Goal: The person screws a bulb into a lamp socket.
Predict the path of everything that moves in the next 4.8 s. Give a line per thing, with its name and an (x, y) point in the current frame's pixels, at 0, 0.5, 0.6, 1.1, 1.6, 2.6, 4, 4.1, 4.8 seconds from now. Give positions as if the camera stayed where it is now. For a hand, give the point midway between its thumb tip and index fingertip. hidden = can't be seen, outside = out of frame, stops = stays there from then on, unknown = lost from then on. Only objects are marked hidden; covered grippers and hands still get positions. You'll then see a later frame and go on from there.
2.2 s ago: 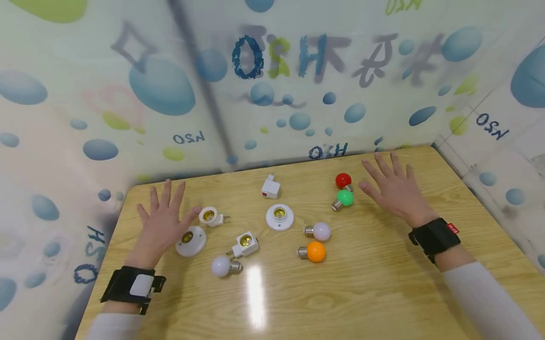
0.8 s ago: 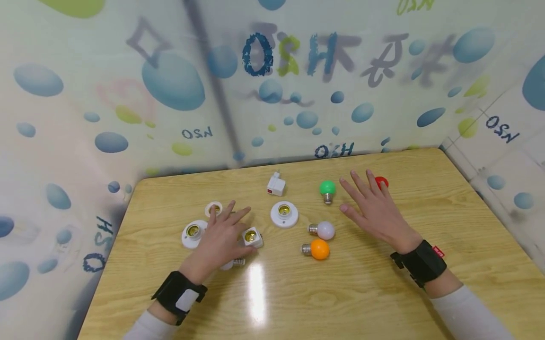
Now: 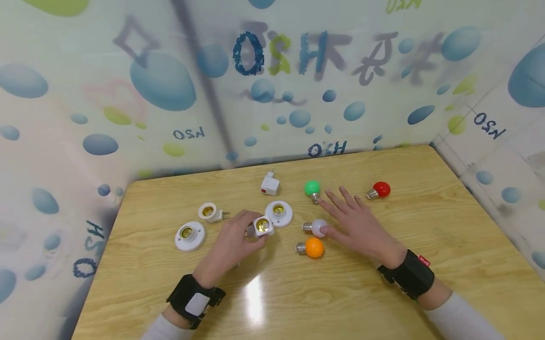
white square plug-in lamp socket: (262, 227) (266, 227) (266, 227) (267, 227) (275, 229) stops
white bulb: (318, 228) (318, 226) (318, 226) (320, 225) (316, 219) (296, 226) stops
left hand: (261, 228) (265, 229) (264, 229) (266, 229) (274, 230) (275, 227) (281, 229) stops
right hand: (317, 215) (308, 222) (307, 223) (309, 223) (306, 223) (290, 229) (296, 228) (295, 228) (291, 231)

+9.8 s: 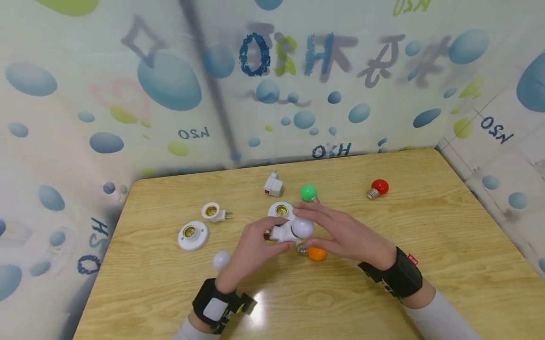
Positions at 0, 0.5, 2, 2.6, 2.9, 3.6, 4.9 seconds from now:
white square plug-in lamp socket: (285, 233) (287, 235) (291, 236) (289, 231) (289, 231) (290, 226) (331, 173)
white bulb: (302, 227) (305, 229) (308, 225) (307, 220) (304, 221) (307, 215) (337, 162)
white bulb: (221, 261) (221, 261) (221, 261) (221, 261) (221, 261) (221, 261) (222, 284)
left hand: (287, 233) (288, 234) (294, 235) (290, 230) (288, 230) (289, 227) (243, 216)
right hand: (296, 231) (298, 232) (300, 229) (297, 223) (299, 225) (300, 219) (330, 160)

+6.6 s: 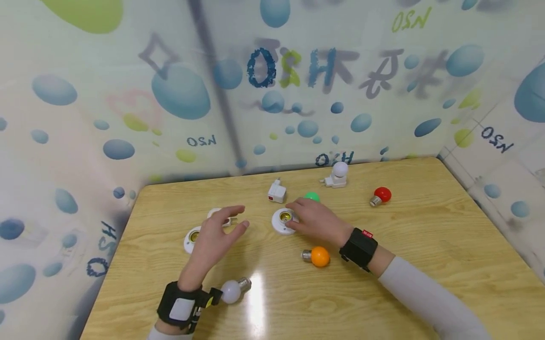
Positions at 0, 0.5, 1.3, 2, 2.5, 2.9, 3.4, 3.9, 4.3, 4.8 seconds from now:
white round lamp socket: (284, 221) (285, 219) (290, 229) (285, 231) (273, 225) (271, 226) (275, 225) (286, 227) stops
green bulb: (312, 197) (312, 197) (312, 197) (312, 197) (311, 198) (309, 198) (314, 195) (319, 198) (310, 208) (304, 217)
left hand: (241, 215) (248, 217) (282, 228) (282, 232) (272, 227) (269, 226) (274, 226) (284, 228) (288, 229) (289, 229)
right hand: (282, 217) (283, 217) (288, 230) (287, 226) (303, 195) (300, 200) (303, 195) (310, 200) (303, 211) (297, 221)

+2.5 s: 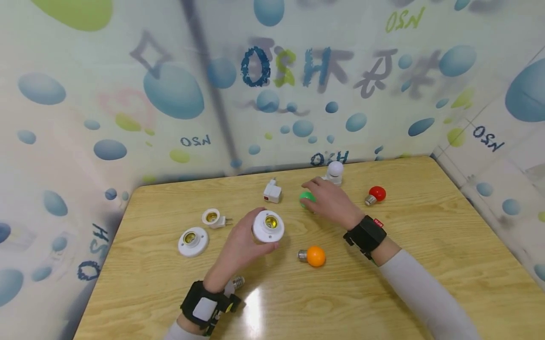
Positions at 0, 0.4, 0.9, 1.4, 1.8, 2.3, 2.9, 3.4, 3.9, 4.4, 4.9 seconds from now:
white round lamp socket: (268, 226) (267, 227) (270, 225) (281, 227) (284, 228) (285, 230) (284, 231) stops
green bulb: (307, 197) (304, 198) (310, 195) (314, 198) (305, 208) (299, 218) (302, 221) (299, 219) (299, 222) (296, 222) (294, 222)
left hand: (267, 227) (264, 226) (269, 227) (280, 228) (284, 230) (285, 230) (286, 232) (285, 230) stops
right hand: (299, 195) (296, 200) (299, 195) (305, 200) (298, 211) (293, 221) (294, 229) (292, 224) (294, 227) (292, 221) (288, 227)

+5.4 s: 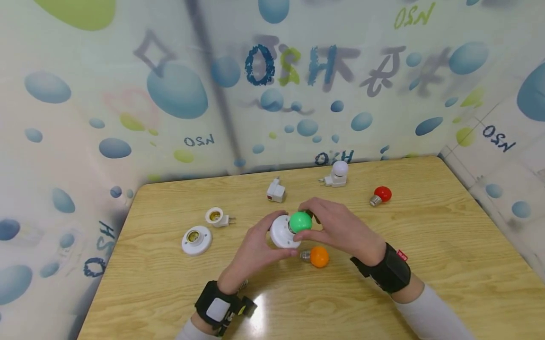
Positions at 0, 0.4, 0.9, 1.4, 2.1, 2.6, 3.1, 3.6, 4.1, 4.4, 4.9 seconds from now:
white round lamp socket: (285, 232) (284, 231) (286, 232) (286, 233) (286, 234) (287, 234) (287, 238) (289, 239) (288, 235) (292, 243) (291, 241)
left hand: (287, 232) (286, 231) (287, 231) (290, 233) (288, 232) (290, 233) (289, 237) (291, 237) (291, 234) (294, 240) (293, 239)

